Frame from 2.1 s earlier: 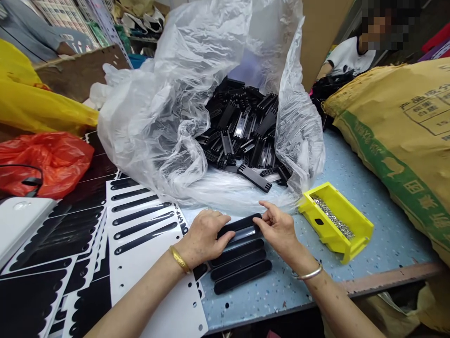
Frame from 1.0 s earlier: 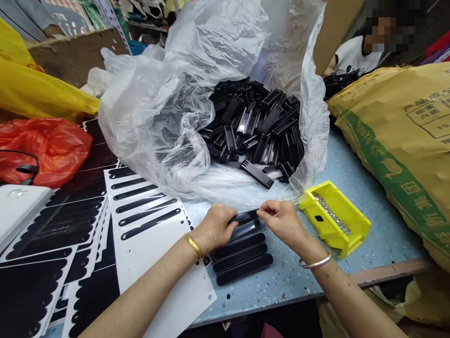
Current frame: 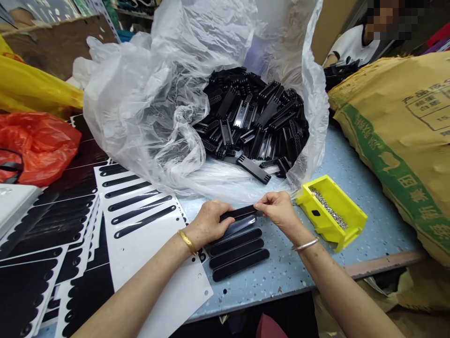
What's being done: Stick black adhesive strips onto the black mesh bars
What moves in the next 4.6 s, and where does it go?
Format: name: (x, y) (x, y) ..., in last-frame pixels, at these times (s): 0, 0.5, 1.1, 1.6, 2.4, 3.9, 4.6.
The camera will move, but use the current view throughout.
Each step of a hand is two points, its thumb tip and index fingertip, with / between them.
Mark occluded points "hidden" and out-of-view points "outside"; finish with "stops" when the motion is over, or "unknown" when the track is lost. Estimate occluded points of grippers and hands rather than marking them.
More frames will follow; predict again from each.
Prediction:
right hand: (254, 205)/(258, 208) (256, 205)/(259, 208) (254, 204)/(259, 208) (254, 204)/(258, 208) (253, 206)/(262, 206) (250, 211)/(251, 217) (243, 208)/(253, 223)

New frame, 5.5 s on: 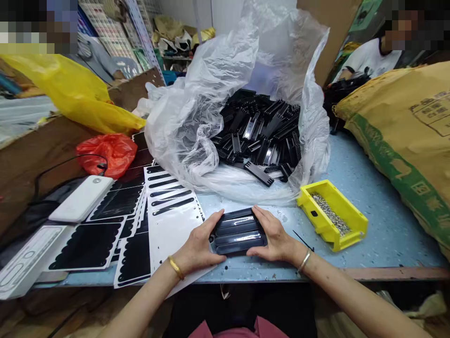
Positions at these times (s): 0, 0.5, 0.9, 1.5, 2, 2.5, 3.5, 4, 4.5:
set of black mesh bars: (238, 232) (238, 233) (236, 224) (242, 221) (242, 212) (240, 216) (240, 210) (240, 210) (241, 230)
black mesh bar: hidden hidden hidden hidden (242, 236) (242, 240) (238, 233) (239, 222) (241, 246)
left hand: (221, 254)/(224, 210) (219, 253)/(226, 214) (224, 235)/(223, 205) (229, 199)/(233, 220) (236, 196)/(224, 216) (229, 218)/(222, 213) (219, 232)/(223, 228) (224, 200)/(223, 191) (221, 213)/(226, 206)
right hand: (248, 257)/(251, 207) (250, 252)/(250, 208) (249, 228)/(251, 210) (252, 197)/(255, 220) (252, 192)/(262, 215) (253, 240)/(258, 221) (255, 237)/(257, 241) (263, 201)/(259, 208) (259, 208)/(256, 218)

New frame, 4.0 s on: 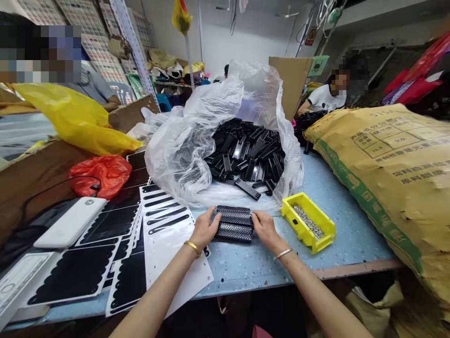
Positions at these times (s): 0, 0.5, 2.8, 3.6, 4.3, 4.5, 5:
set of black mesh bars: (233, 223) (236, 242) (236, 251) (237, 260) (237, 261) (236, 271) (236, 271)
black mesh bar: (233, 236) (236, 258) (238, 265) (238, 276) (238, 277) (238, 288) (238, 288)
left hand: (219, 215)/(218, 207) (217, 227)/(221, 221) (217, 236)/(220, 228) (213, 238)/(218, 231) (215, 240)/(219, 237) (178, 303)/(186, 282) (207, 283)/(201, 251)
right hand: (254, 214)/(250, 220) (251, 220)/(248, 230) (214, 300)/(214, 293) (252, 234)/(247, 239) (263, 228)/(255, 231) (274, 243)/(269, 240) (273, 238)/(265, 234)

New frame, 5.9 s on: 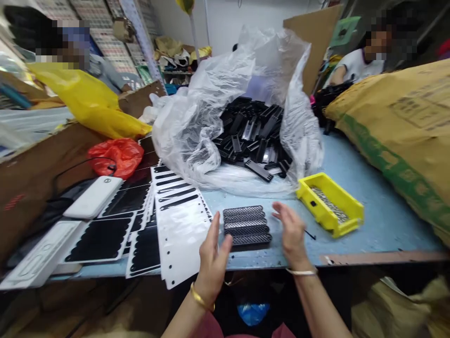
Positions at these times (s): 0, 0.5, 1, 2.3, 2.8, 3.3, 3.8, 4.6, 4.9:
white backing sheet with black strips: (181, 219) (188, 222) (186, 257) (185, 271) (156, 222) (144, 237) (168, 222) stops
black adhesive strip: (179, 202) (179, 202) (179, 202) (179, 202) (273, 234) (270, 237) (254, 214) (253, 245) (254, 245)
left hand: (229, 238)/(222, 219) (167, 278)/(171, 299) unknown

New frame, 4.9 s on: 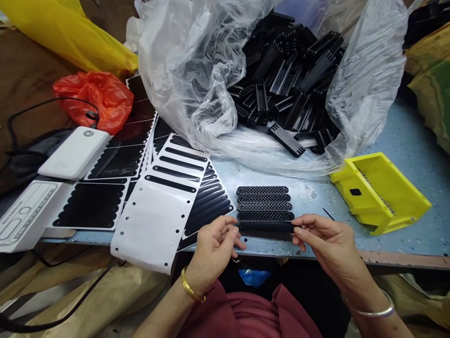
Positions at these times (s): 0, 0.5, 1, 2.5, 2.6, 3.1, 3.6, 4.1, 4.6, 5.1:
left hand: (242, 227)/(240, 223) (241, 224)/(241, 223) (244, 220)/(242, 226) (242, 232)/(241, 225) (242, 232)/(242, 225) (241, 228)/(242, 226) (243, 223)/(242, 229) stops
right hand: (294, 229)/(293, 223) (293, 229)/(292, 223) (293, 228)/(293, 225) (292, 229)/(296, 225) (291, 229)/(295, 225) (291, 228)/(295, 224) (291, 227)/(293, 225) (294, 228)/(295, 230) (302, 233)/(299, 237) (297, 229)/(301, 229)

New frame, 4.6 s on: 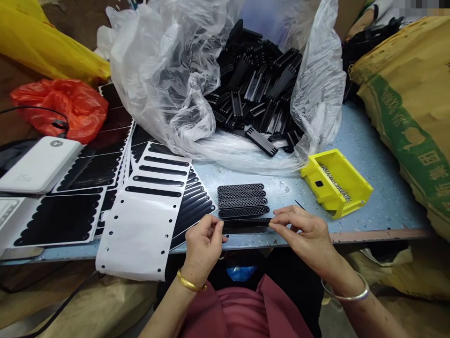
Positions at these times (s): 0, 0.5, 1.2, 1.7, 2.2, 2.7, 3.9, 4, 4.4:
left hand: (225, 222)/(224, 229) (225, 222)/(223, 228) (225, 222)/(223, 227) (225, 222)/(223, 227) (225, 221)/(224, 226) (225, 222)/(224, 227) (256, 250)/(269, 228) (242, 248)/(258, 228) (210, 245)/(226, 232)
right hand: (273, 223)/(270, 227) (269, 221)/(274, 220) (269, 221)/(274, 225) (270, 219)/(273, 224) (270, 219)/(273, 225) (268, 217)/(274, 220) stops

